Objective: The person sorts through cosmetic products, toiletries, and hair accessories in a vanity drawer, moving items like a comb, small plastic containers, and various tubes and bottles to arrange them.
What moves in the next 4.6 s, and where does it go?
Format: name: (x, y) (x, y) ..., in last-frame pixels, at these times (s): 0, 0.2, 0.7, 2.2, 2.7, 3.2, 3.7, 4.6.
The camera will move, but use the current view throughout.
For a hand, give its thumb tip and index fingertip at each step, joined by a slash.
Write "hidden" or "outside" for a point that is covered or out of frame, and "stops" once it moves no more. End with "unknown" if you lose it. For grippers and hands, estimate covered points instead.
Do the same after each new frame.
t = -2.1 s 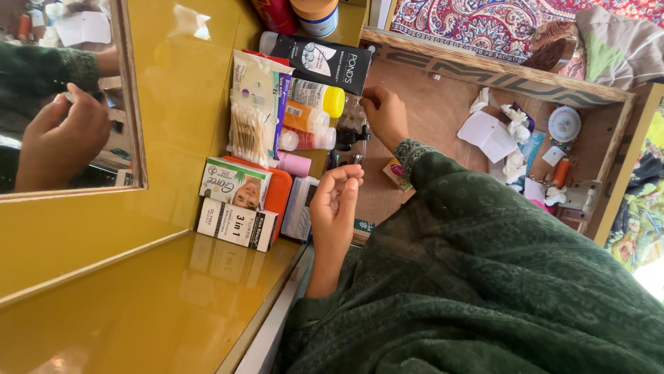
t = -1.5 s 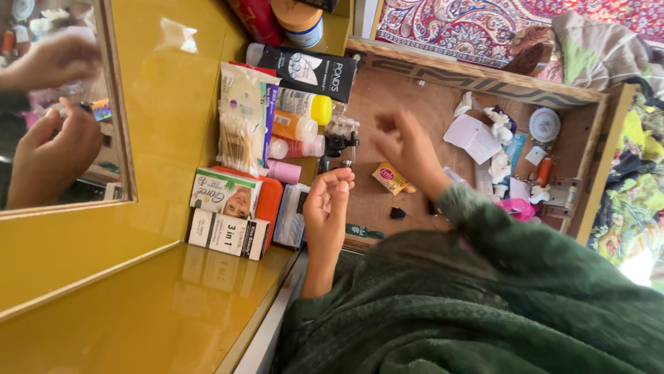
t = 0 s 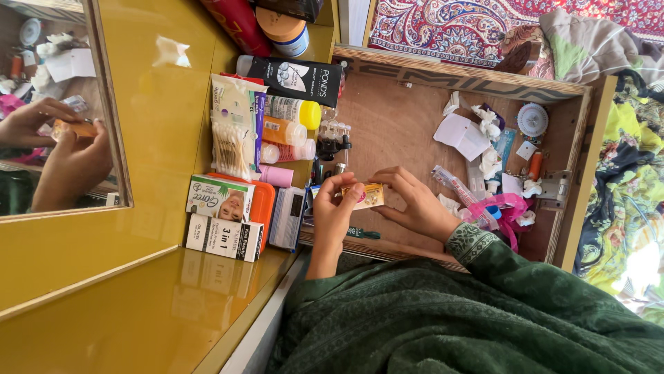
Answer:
small orange and yellow box: (367, 195) (369, 180) (366, 87) (368, 98) (357, 103) (365, 89) (373, 125) (373, 125)
left hand: (360, 188)/(353, 177) (363, 180)/(338, 160) (352, 177)/(339, 157) (351, 178)/(345, 163) (353, 180)/(348, 164) (353, 180)/(349, 165) (354, 179)/(350, 165) (365, 171)/(362, 158)
right hand: (377, 210)/(372, 178) (380, 200)/(376, 172) (356, 104)/(381, 91) (365, 117)/(383, 81) (359, 127)/(370, 80) (385, 95)/(383, 74) (403, 130)/(389, 102) (378, 103)/(382, 95)

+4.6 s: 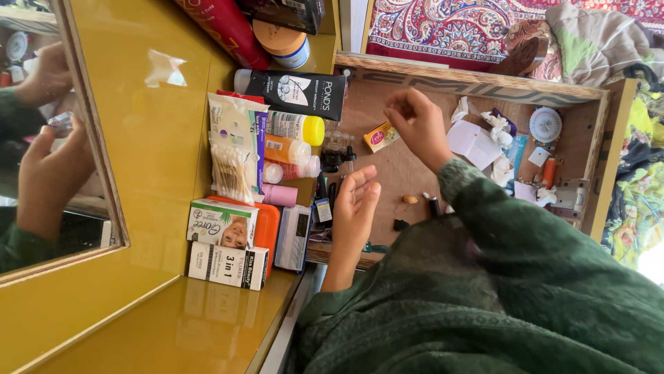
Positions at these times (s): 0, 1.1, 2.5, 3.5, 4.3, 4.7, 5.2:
pink mesh pouch with combs: hidden hidden hidden (526, 236) (516, 254) (515, 255) (509, 243)
left hand: (376, 187)/(372, 172) (371, 176)/(368, 163) (371, 178)/(368, 165) (435, 214)/(434, 204) (433, 229)/(432, 217) (455, 217)/(448, 203) (405, 221)/(410, 209)
right hand: (388, 113)/(391, 105) (366, 89)/(366, 81) (381, 103)/(374, 96) (590, 225)/(584, 213) (552, 261)/(551, 252) (555, 275)/(553, 266) (570, 262)/(565, 247)

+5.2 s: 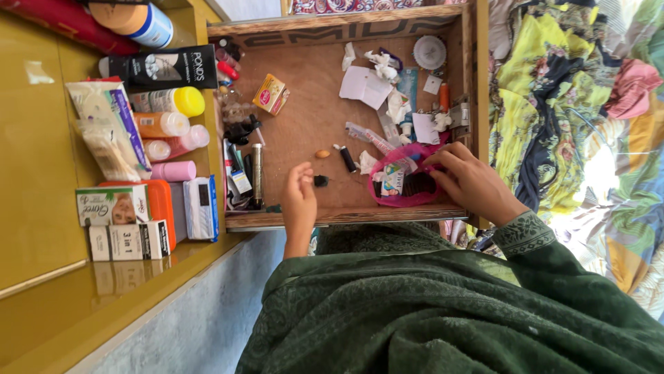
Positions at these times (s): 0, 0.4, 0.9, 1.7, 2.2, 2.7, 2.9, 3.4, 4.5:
small orange and yellow box: (271, 95) (271, 95) (271, 95) (271, 95) (271, 95) (271, 95) (271, 95) (271, 95) (238, 65)
pink mesh pouch with combs: (405, 177) (404, 178) (398, 177) (387, 179) (381, 183) stops
left hand: (304, 177)/(307, 165) (341, 176)/(340, 164) (385, 187)/(386, 186) (357, 178)/(355, 175) (350, 180)/(348, 176) (338, 181)/(337, 175) (333, 177)/(333, 172) (285, 167)/(285, 164) (210, 154)/(213, 147)
right hand: (431, 175)/(429, 163) (436, 159)/(432, 152) (447, 162)/(443, 153) (432, 149)/(430, 127) (404, 149)/(404, 123) (395, 123)/(397, 96) (390, 124)/(389, 105) (321, 130)/(322, 98) (235, 82)/(223, 38)

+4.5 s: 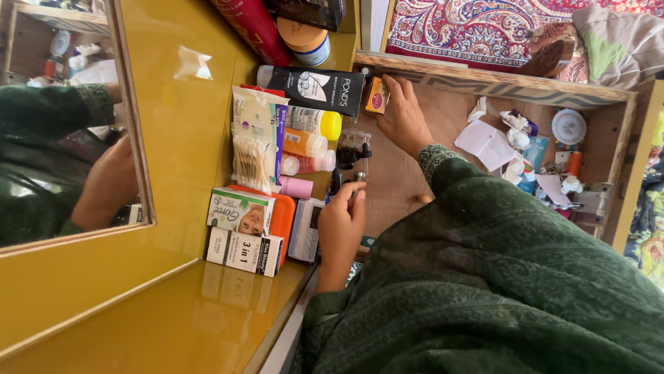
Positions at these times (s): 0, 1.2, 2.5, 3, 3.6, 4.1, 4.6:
slim translucent plastic case: (526, 196) (526, 196) (526, 196) (525, 200) (502, 241) (512, 255) (532, 268)
left hand: (361, 192)/(361, 184) (372, 193)/(373, 186) (441, 252)/(437, 243) (451, 240)/(449, 231) (480, 226)/(482, 210) (472, 229)/(494, 237) (521, 266)/(514, 237)
right hand: (379, 116)/(387, 75) (424, 170)/(429, 139) (503, 201)/(525, 184) (532, 210)/(528, 199) (535, 265)/(542, 245) (526, 278)/(528, 253) (560, 270)/(552, 252)

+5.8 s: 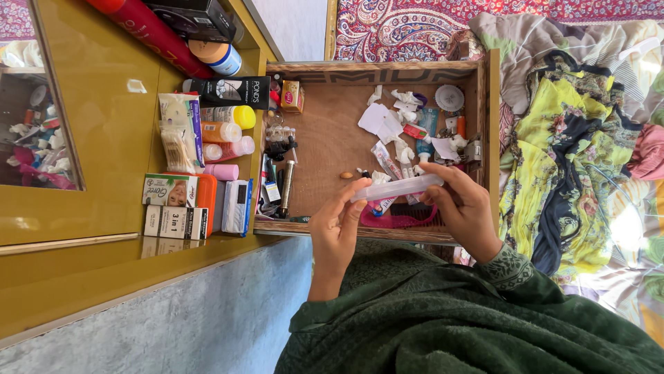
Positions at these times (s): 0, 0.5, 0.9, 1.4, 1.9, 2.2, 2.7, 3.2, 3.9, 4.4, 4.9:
slim translucent plastic case: (396, 188) (381, 192) (380, 193) (377, 194) (374, 195) (384, 197) (390, 202) (388, 202) (381, 200) (356, 181) (338, 104)
left hand: (362, 201)/(362, 183) (366, 195)/(352, 170) (370, 198)/(351, 167) (366, 197)/(346, 167) (357, 193)/(339, 170) (364, 201)/(347, 171) (371, 210)/(367, 192) (369, 209)/(366, 190) (368, 213)/(364, 195) (340, 194)/(337, 178) (305, 167)/(289, 140)
right hand: (433, 187)/(425, 163) (410, 206)/(406, 189) (409, 206)/(403, 192) (408, 208)/(401, 199) (400, 219)/(395, 197) (413, 209)/(408, 190) (422, 207)/(414, 189) (420, 206)/(413, 189) (423, 192)/(409, 180) (392, 183)/(382, 165) (362, 119)/(364, 103)

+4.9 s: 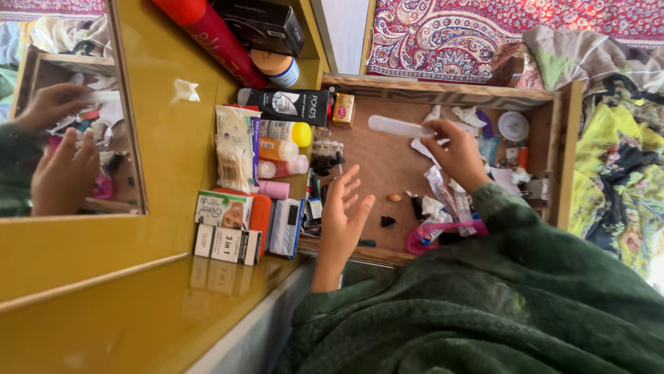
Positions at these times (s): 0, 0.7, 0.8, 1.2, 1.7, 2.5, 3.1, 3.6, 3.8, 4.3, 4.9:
slim translucent plastic case: (400, 127) (384, 102) (383, 101) (383, 103) (382, 101) stops
left hand: (371, 198)/(354, 167) (369, 154)/(353, 136) (370, 145)/(349, 129) (368, 132)/(339, 123) (373, 132)/(339, 124) (371, 133)/(342, 127) (371, 133)/(345, 125) (388, 158)/(389, 144) (398, 176)/(399, 164) (419, 207)/(420, 195) (421, 216)/(421, 204)
right hand: (423, 143)/(425, 126) (404, 105)/(402, 107) (401, 103)/(400, 105) (401, 101)/(406, 103) (398, 102)/(406, 100) (399, 105)/(402, 98) (402, 105)/(404, 96) (485, 151)/(476, 143) (523, 186)/(517, 177) (518, 216)/(514, 206) (509, 170)/(515, 156)

